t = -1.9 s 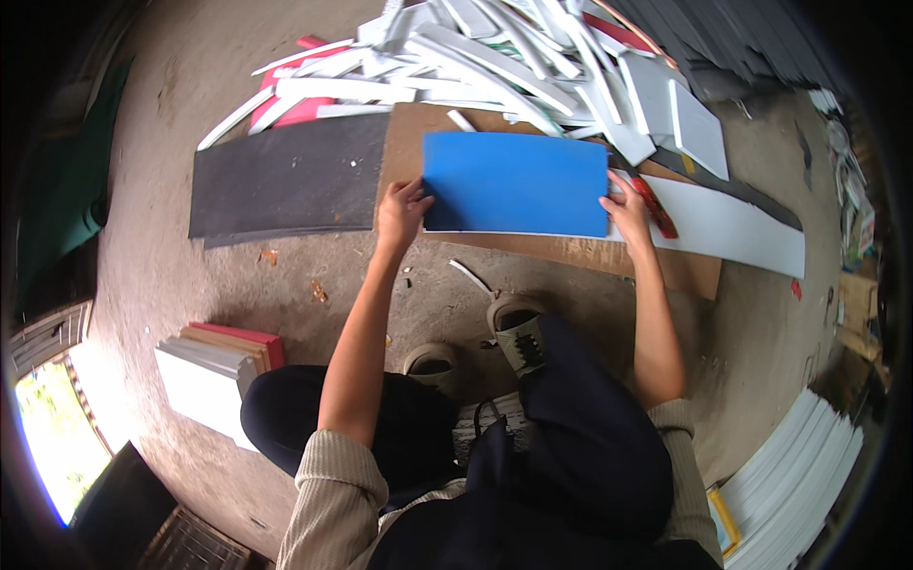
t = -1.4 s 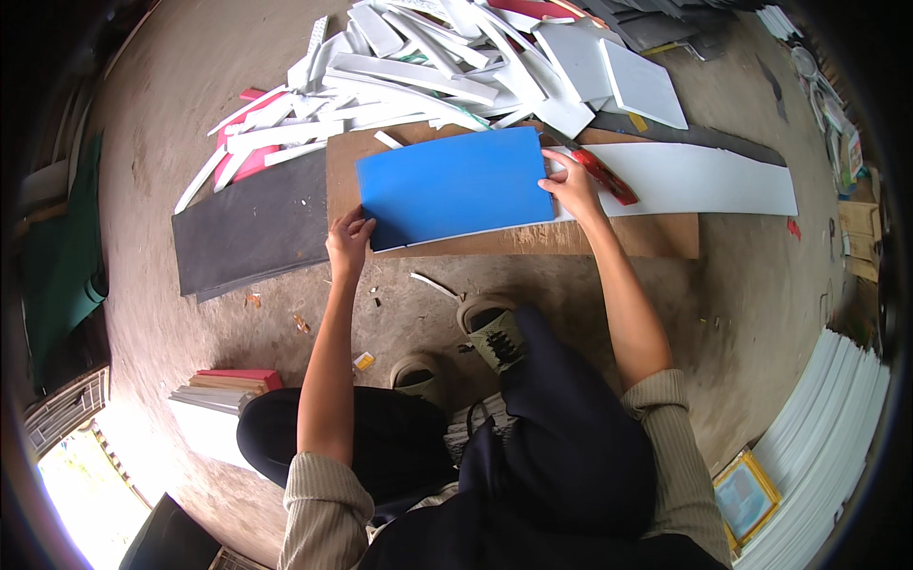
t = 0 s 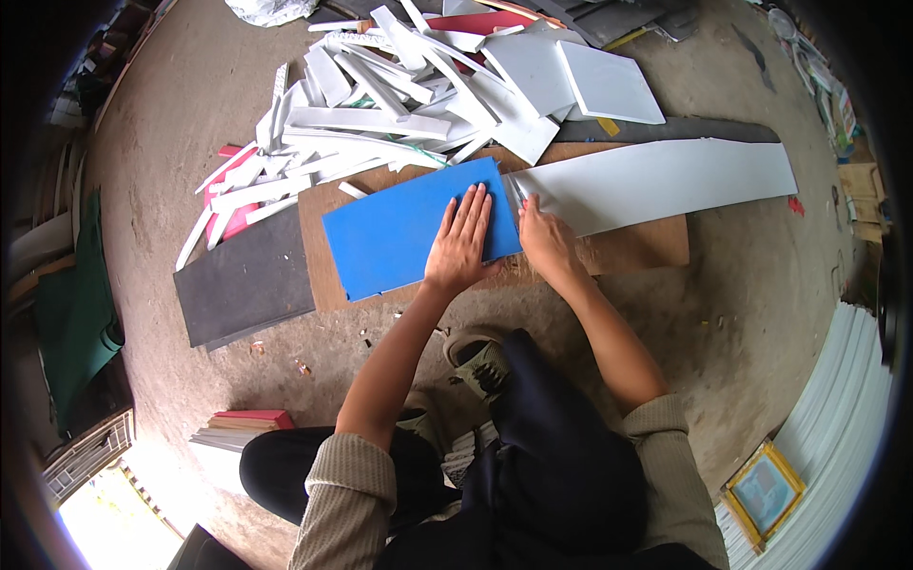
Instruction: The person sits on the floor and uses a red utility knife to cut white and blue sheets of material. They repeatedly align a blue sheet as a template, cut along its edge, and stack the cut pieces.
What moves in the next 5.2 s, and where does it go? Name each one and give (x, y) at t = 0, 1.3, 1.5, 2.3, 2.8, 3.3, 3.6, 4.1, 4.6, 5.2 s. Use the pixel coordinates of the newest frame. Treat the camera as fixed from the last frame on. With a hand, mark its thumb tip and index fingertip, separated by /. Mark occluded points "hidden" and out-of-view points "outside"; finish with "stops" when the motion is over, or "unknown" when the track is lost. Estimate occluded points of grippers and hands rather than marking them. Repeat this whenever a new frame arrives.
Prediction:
blue template sheet: (417, 228) (415, 215) (412, 218) (419, 217) (417, 213) (299, 220) (267, 235) stops
red utility knife: (531, 208) (543, 285) (543, 236) (535, 256) (546, 280) (528, 194) (527, 193) (537, 201) (530, 213) (530, 225)
long white foam strip: (642, 180) (642, 180) (642, 180) (642, 180) (642, 180) (642, 180) (642, 180) (580, 192) stops
left hand: (500, 261)/(487, 197) (499, 249)/(491, 188) (496, 252)/(485, 189) (504, 250)/(490, 187) (512, 241)/(485, 183) (357, 254)/(358, 218) (398, 214)/(384, 187) (500, 214)/(474, 171) (507, 197)/(501, 176) (507, 193)/(500, 177)
right hand: (523, 212)/(533, 207) (540, 298)/(542, 288) (538, 248)/(545, 241) (522, 238)/(526, 232) (547, 276)/(551, 271) (523, 195)/(531, 193) (522, 197)/(532, 196) (531, 207)/(542, 209) (525, 218)/(536, 213) (528, 232)/(540, 228)

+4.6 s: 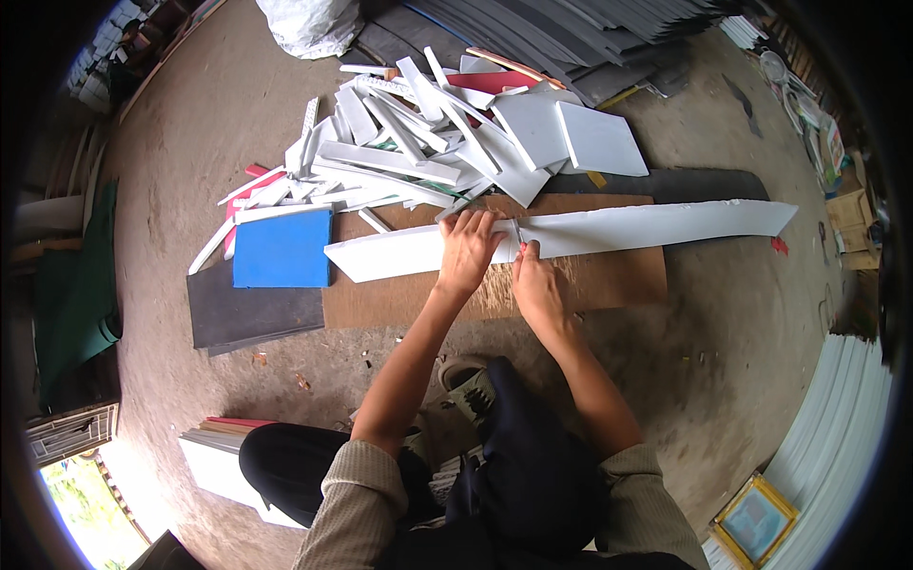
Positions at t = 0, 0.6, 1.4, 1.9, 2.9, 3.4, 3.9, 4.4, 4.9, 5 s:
red utility knife: (522, 249) (522, 258) (523, 295) (512, 285) (457, 243) (464, 247) stops
long white foam strip: (571, 232) (572, 232) (567, 244) (578, 242) (634, 206) stops
white rectangular foam panel: hidden hidden hidden hidden (301, 211) (243, 191) (187, 503) (288, 516) stops
left hand: (504, 236)/(500, 218) (504, 232)/(499, 218) (504, 252)/(506, 240) (501, 248)/(500, 236) (222, 265)/(221, 255) (272, 269)/(270, 249) (246, 543)/(241, 542) (323, 534)/(323, 533) (330, 524)/(330, 531) (315, 537)/(315, 541)
right hand: (519, 254)/(529, 251) (520, 267)/(531, 264) (513, 275)/(521, 270) (508, 288)/(516, 290) (461, 259)/(471, 240) (275, 244)/(283, 235) (214, 504)/(212, 492) (307, 502)/(305, 496) (313, 496)/(303, 491) (309, 511)/(301, 509)

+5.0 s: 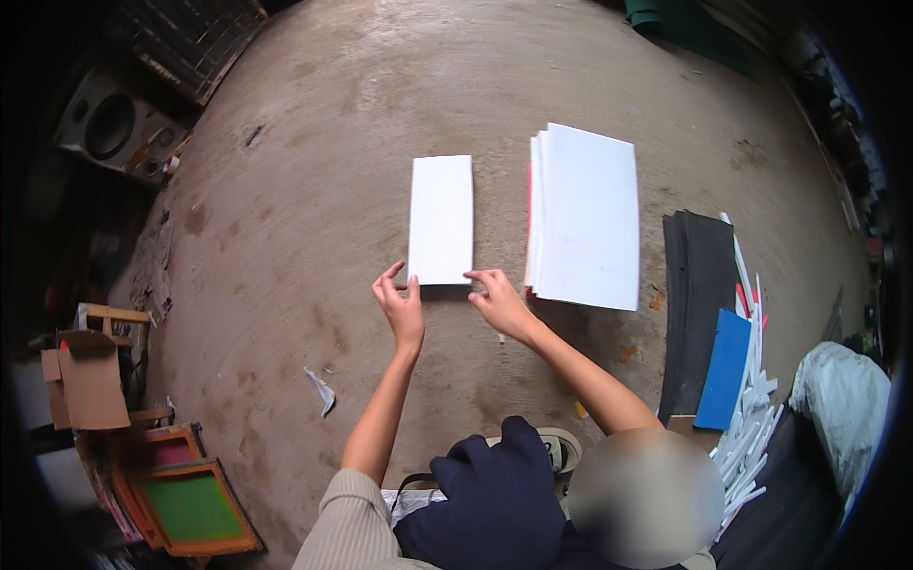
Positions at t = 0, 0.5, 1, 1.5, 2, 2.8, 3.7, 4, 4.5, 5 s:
blue template sheet: (725, 370) (725, 370) (725, 370) (725, 370) (725, 370) (725, 370) (746, 405) (722, 463) (670, 503) (660, 495)
red utility knife: (672, 515) (672, 515) (657, 513) (646, 567) outside (652, 523) (656, 531) (655, 551) (645, 558) (635, 564)
long white foam strip: outside outside outside outside outside (636, 531) outside stops
left hand: (415, 278)/(400, 267) (695, 402)/(706, 396) (679, 446)/(685, 449) (695, 486)/(699, 481) (643, 535)/(667, 516) (668, 415)/(691, 399) (734, 412)/(732, 402) (707, 473)/(705, 462) (704, 419)/(706, 404) (680, 448)/(681, 434)
right hand: (473, 297)/(468, 274) (698, 446)/(699, 437) (649, 510)/(661, 517) (646, 563)/(649, 569) outside (646, 522)/(655, 526) (649, 529)/(661, 533) (658, 538)/(661, 543) (653, 552)/(653, 547) (648, 540)/(646, 536)

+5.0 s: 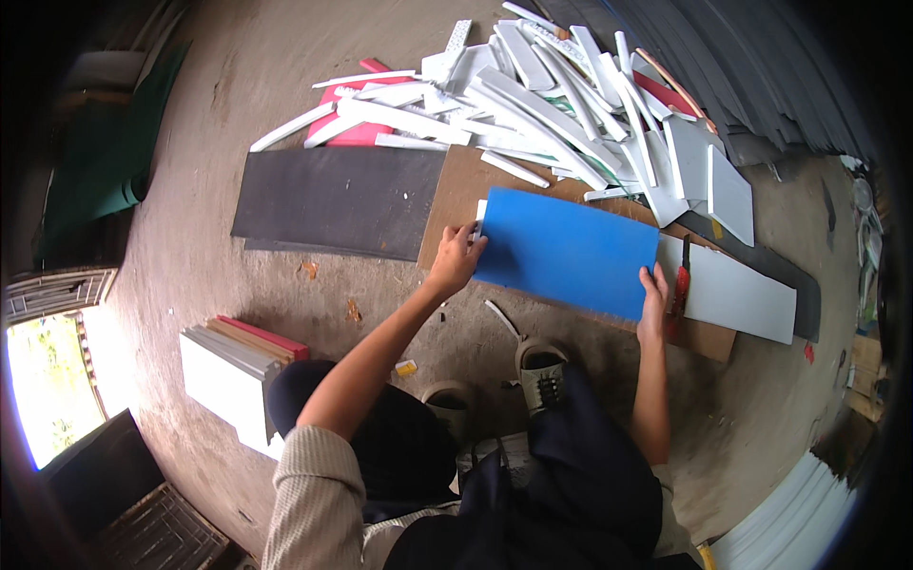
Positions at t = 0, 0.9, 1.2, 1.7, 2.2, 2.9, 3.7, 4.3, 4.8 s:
blue template sheet: (568, 252) (561, 238) (559, 239) (558, 241) (562, 241) (572, 242) (571, 242) (570, 243) (572, 228)
red utility knife: (682, 281) (682, 281) (682, 281) (682, 281) (682, 281) (662, 268) (633, 302) (623, 336) (642, 252)
left hand: (483, 237)/(474, 224) (479, 255)/(476, 226) (478, 258)/(475, 227) (469, 253)/(467, 225) (459, 251)/(456, 214) (606, 301)/(624, 244) unknown
right hand: (645, 266)/(646, 256) (631, 254)/(647, 242) (630, 258)/(644, 244) (625, 261)/(637, 238) (630, 258)/(642, 239) (656, 268)/(661, 270) (627, 280)/(631, 276) (616, 344)/(624, 338) (635, 241)/(638, 240)

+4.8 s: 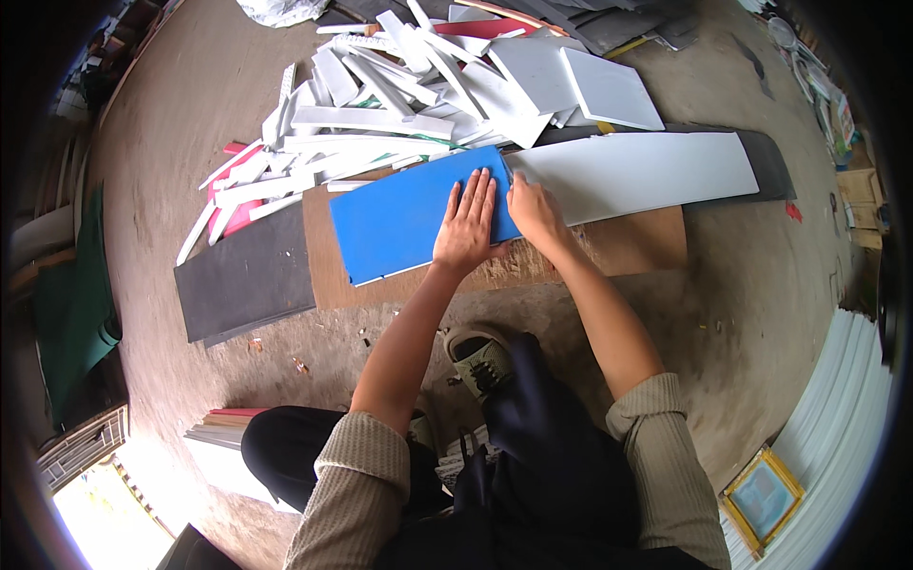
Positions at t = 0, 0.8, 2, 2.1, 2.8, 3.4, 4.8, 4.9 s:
blue template sheet: (422, 214) (421, 213) (274, 218) stops
red utility knife: (522, 197) (547, 290) (533, 187) (532, 187) (546, 203) (554, 245) (538, 272) (541, 275)
long white foam strip: (628, 172) (628, 172) (628, 172) (628, 172) (572, 187) (575, 197) (620, 193) (639, 175)
left hand: (508, 245)/(492, 180) (502, 241)/(490, 178) (409, 208)/(390, 184) (465, 207)/(444, 168) (507, 192)/(501, 164) (514, 204)/(512, 184) stops
right hand: (512, 189)/(519, 186) (528, 259)/(534, 257) (535, 188)/(543, 187) (533, 188)/(540, 188) (542, 203)/(551, 208) (537, 228)/(548, 229) (526, 268)/(535, 264) (528, 270)/(537, 267)

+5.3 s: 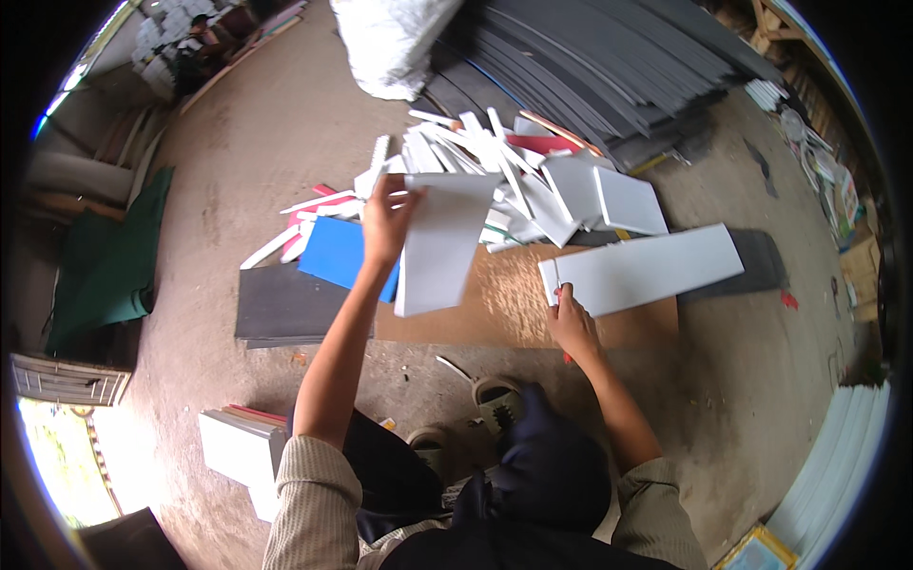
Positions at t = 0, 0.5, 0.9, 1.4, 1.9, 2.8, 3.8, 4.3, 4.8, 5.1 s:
blue template sheet: (342, 255) (342, 255) (342, 255) (342, 255) (359, 255) (339, 323) (386, 302) (389, 300) (391, 300) hidden
red utility knife: (559, 295) (532, 287) (517, 301) stops
white rectangular foam panel: (442, 239) (440, 225) (431, 201) (454, 245) (486, 270) (406, 288) (442, 314) (445, 317) stops
left hand: (421, 195)/(408, 187) (355, 248)/(363, 250) (399, 263)/(407, 252) (446, 324)/(446, 293) (381, 276)/(360, 296) (326, 361)/(316, 353) (389, 343)/(368, 339) stops
right hand: (553, 305)/(561, 296) (527, 295)/(541, 272) (491, 261)/(495, 257) (472, 274)/(485, 258) (514, 294)/(523, 273) (435, 293)/(437, 277) (444, 309)/(438, 293) stops

